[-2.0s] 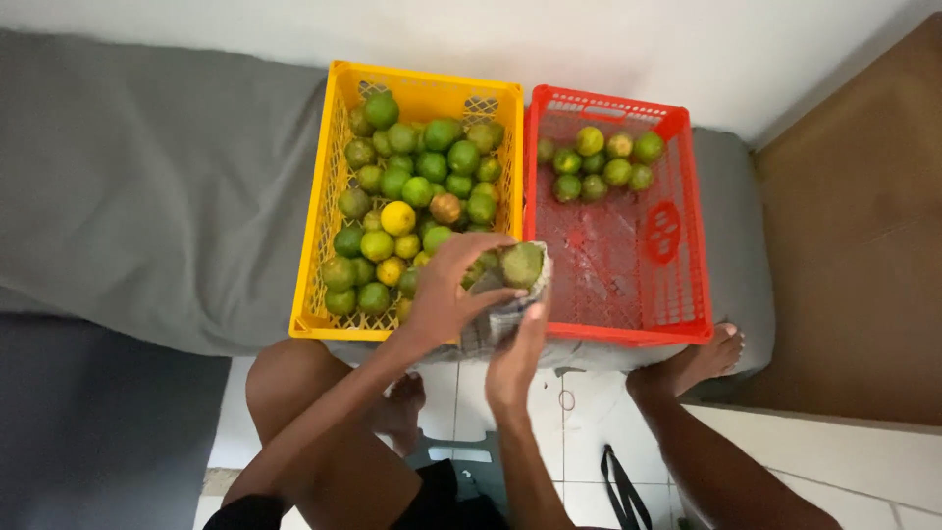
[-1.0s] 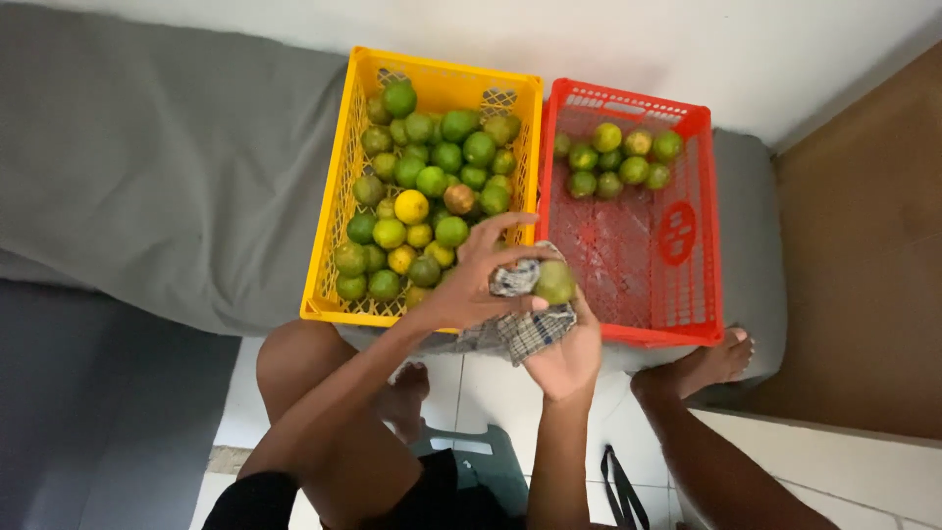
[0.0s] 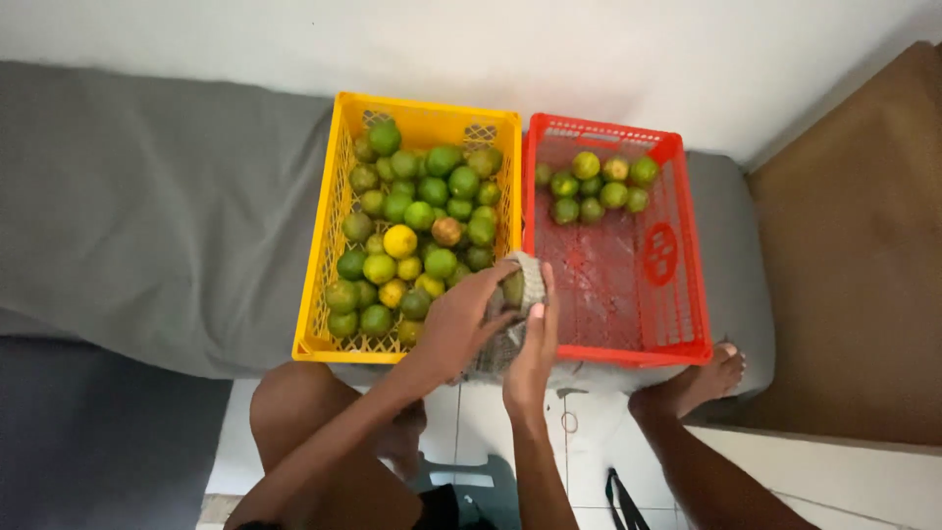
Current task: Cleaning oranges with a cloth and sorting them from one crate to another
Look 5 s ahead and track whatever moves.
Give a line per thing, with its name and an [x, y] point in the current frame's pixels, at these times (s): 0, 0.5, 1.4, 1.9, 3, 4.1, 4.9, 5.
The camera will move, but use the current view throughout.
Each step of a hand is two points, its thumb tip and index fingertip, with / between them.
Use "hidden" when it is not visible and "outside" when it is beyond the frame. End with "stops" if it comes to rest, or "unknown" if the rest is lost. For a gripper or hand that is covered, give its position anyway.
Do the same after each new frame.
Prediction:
checked cloth: [515, 312] [530, 291] [512, 309] [489, 318] [514, 309] [512, 304] [497, 299] [496, 308]
olive-green orange: [514, 289] [515, 301] [515, 302] [502, 286] [523, 301] [516, 283] [479, 289] [495, 307]
left hand: [515, 315]/[520, 266] [520, 317]/[528, 263] [514, 313]/[519, 268] [508, 307]/[508, 250] [518, 319]/[524, 270] [520, 310]/[522, 259] [501, 303]/[499, 256] [507, 318]/[512, 270]
right hand: [546, 293]/[547, 256] [541, 296]/[543, 260] [548, 279]/[529, 243] [538, 284]/[523, 266] [553, 290]/[541, 258] [532, 304]/[548, 263] [510, 292]/[513, 252] [523, 287]/[513, 254]

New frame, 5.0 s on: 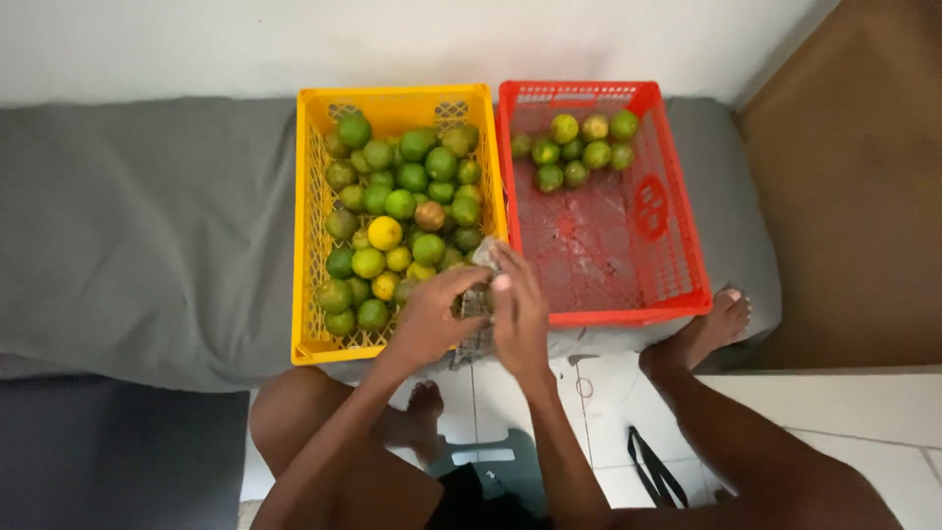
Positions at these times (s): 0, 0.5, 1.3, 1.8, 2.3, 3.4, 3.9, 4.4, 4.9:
checked cloth: [475, 302] [474, 317] [484, 323] [482, 316] [488, 303] [481, 319] [482, 301] [488, 277] [492, 319]
olive-green orange: [475, 300] [490, 301] [500, 300] [488, 283] [495, 288] [488, 291] [478, 277] [473, 298] [499, 289]
left hand: [490, 311]/[490, 261] [489, 320]/[492, 275] [495, 316]/[493, 273] [489, 303]/[484, 266] [498, 310]/[488, 262] [496, 314]/[490, 263] [492, 289]/[482, 249] [493, 307]/[489, 257] [496, 300]/[491, 255]
right hand: [500, 277]/[488, 245] [507, 273]/[482, 252] [519, 270]/[488, 252] [518, 276]/[495, 245] [526, 270]/[501, 253] [516, 278]/[496, 246] [505, 286]/[507, 251] [504, 286]/[500, 252] [527, 279]/[513, 261]

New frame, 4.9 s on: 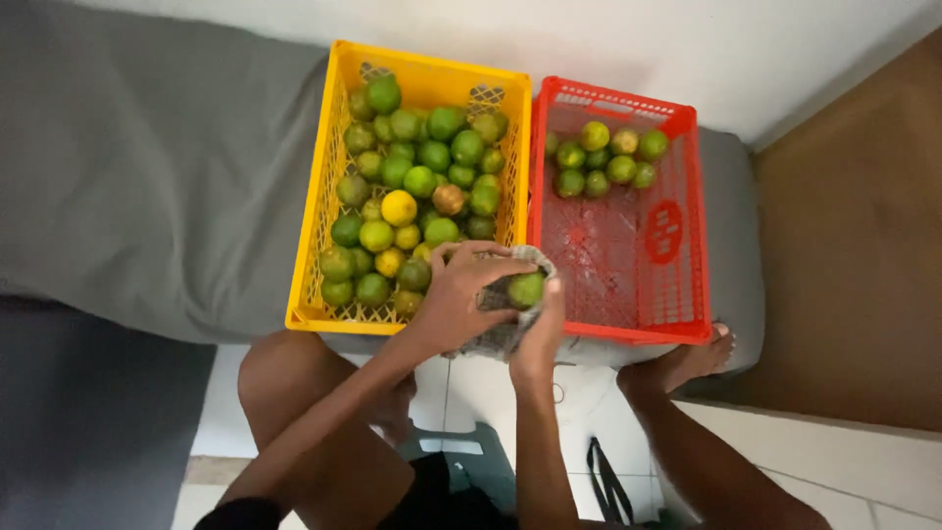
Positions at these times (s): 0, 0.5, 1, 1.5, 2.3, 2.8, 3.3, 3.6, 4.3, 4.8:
checked cloth: [509, 317] [515, 330] [516, 331] [521, 287] [510, 303] [496, 322] [514, 332] [509, 315] [495, 314] [513, 303]
olive-green orange: [525, 289] [535, 281] [541, 285] [523, 300] [511, 282] [513, 268] [528, 282] [508, 259] [505, 260] [378, 140]
left hand: [525, 300]/[528, 255] [530, 311]/[534, 254] [541, 317]/[542, 257] [524, 311]/[525, 269] [515, 303]/[516, 250] [516, 298]/[516, 243] [527, 308]/[530, 251] [516, 285]/[509, 240] [504, 269]/[494, 230] [369, 138]/[378, 153]
right hand: [552, 283]/[537, 262] [565, 276]/[523, 261] [573, 278]/[537, 258] [551, 277]/[524, 255] [552, 279]/[522, 246] [554, 278]/[519, 258] [567, 275]/[528, 262] [567, 292]/[544, 247] [578, 284]/[535, 247] [609, 288]/[553, 249]

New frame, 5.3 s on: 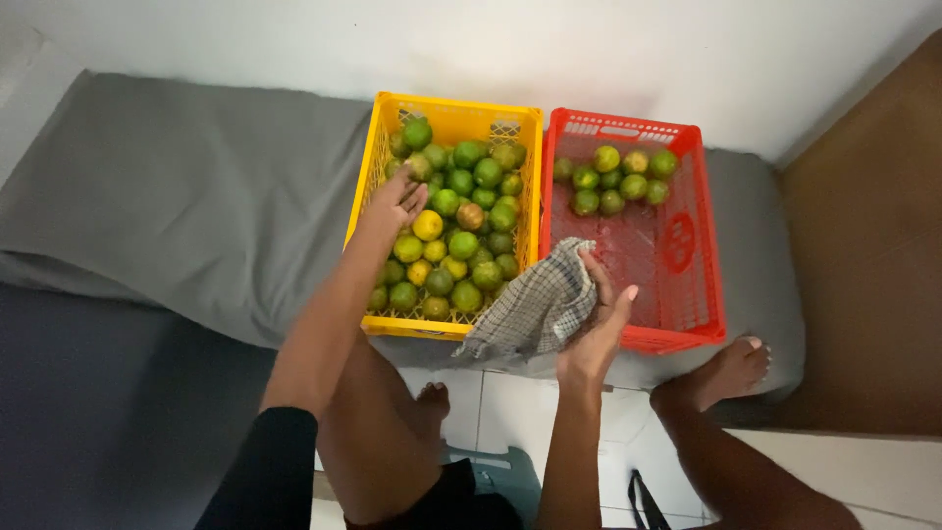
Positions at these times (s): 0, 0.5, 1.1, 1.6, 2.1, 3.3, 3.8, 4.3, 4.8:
checked cloth: [539, 305] [690, 319] [818, 350] [830, 358] [667, 292] [560, 288] [556, 289] [549, 294] [558, 290]
bright green orange: [584, 202] [584, 202] hidden hidden [578, 219] [536, 262] [535, 270] [530, 262] [529, 256]
left hand: [410, 163]/[409, 178] [518, 139]/[516, 132] [598, 217]/[604, 193] [601, 221]/[598, 212] [577, 193]/[583, 224] [539, 283]/[540, 236] [534, 284]/[539, 234] [535, 286]/[537, 229] [534, 276]/[534, 238]
right hand: [643, 291]/[589, 251] [822, 347]/[808, 287] [886, 383]/[905, 342] [904, 380]/[923, 340] [691, 306]/[694, 272] [556, 270]/[567, 238] [561, 267]/[557, 242] [558, 264]/[552, 236] [547, 282]/[560, 240]

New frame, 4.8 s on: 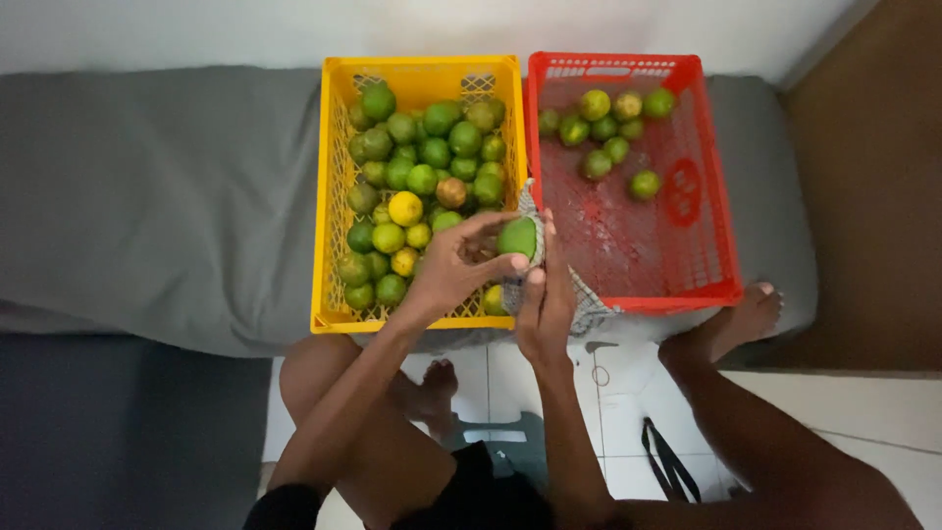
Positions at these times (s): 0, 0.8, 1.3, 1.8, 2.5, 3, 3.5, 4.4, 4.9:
checked cloth: [552, 277] [540, 266] [549, 277] [543, 266] [508, 317] [493, 308] [499, 304] [513, 297] [503, 299]
bright green orange: [517, 238] [504, 237] [504, 253] [516, 264] [509, 283] [515, 266] [511, 260] [518, 269] [510, 252]
left hand: [525, 262]/[520, 215] [513, 250]/[508, 223] [511, 261]/[506, 232] [519, 278]/[515, 238] [520, 309]/[525, 245] [509, 290]/[511, 236] [515, 287]/[516, 228] [515, 285]/[516, 233] [505, 271]/[508, 226]
right hand: [539, 270]/[549, 219] [523, 286]/[525, 232] [525, 284]/[523, 235] [542, 274]/[551, 220] [543, 289]/[560, 241] [548, 255]/[545, 220] [537, 259]/[544, 219] [557, 240]/[527, 222] [547, 250]/[527, 228]

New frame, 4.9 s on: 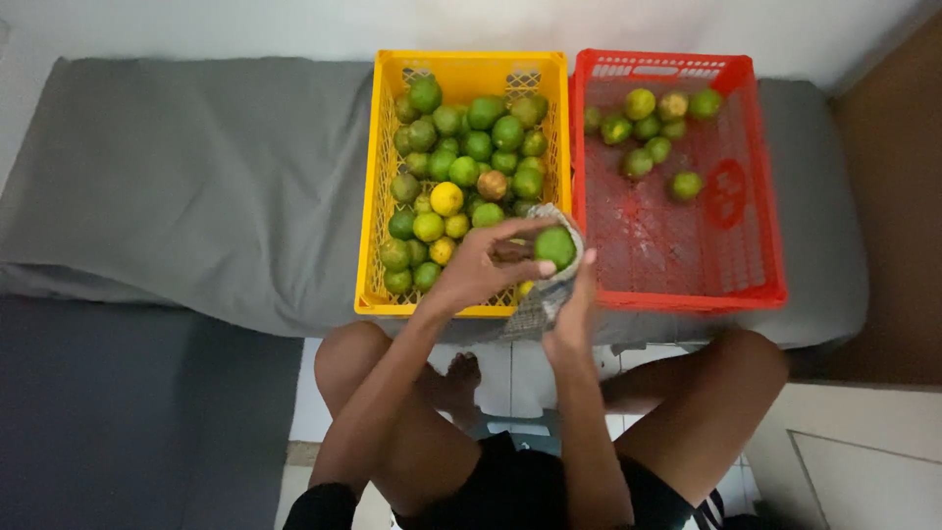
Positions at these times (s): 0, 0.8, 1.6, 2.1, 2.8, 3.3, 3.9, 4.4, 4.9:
checked cloth: [545, 294] [548, 275] [541, 276] [560, 271] [564, 268] [559, 288] [553, 285] stops
bright green orange: [553, 247] [539, 242] [529, 235] [547, 276] [536, 267] [558, 252] [550, 250] [544, 236] [544, 243]
left hand: [548, 266]/[552, 222] [542, 268]/[541, 218] [538, 263]/[533, 207] [555, 295]/[554, 243] [557, 289]/[558, 238] [561, 274]/[560, 221] [553, 266]/[547, 223] [546, 258]/[542, 208] [552, 275]/[552, 222]
right hand: [593, 246]/[571, 224] [565, 263]/[573, 230] [555, 264]/[560, 228] [590, 263]/[577, 224] [587, 264]/[583, 221] [593, 267]/[579, 240] [579, 266]/[585, 229] [566, 276]/[579, 230] [572, 276]/[576, 241]

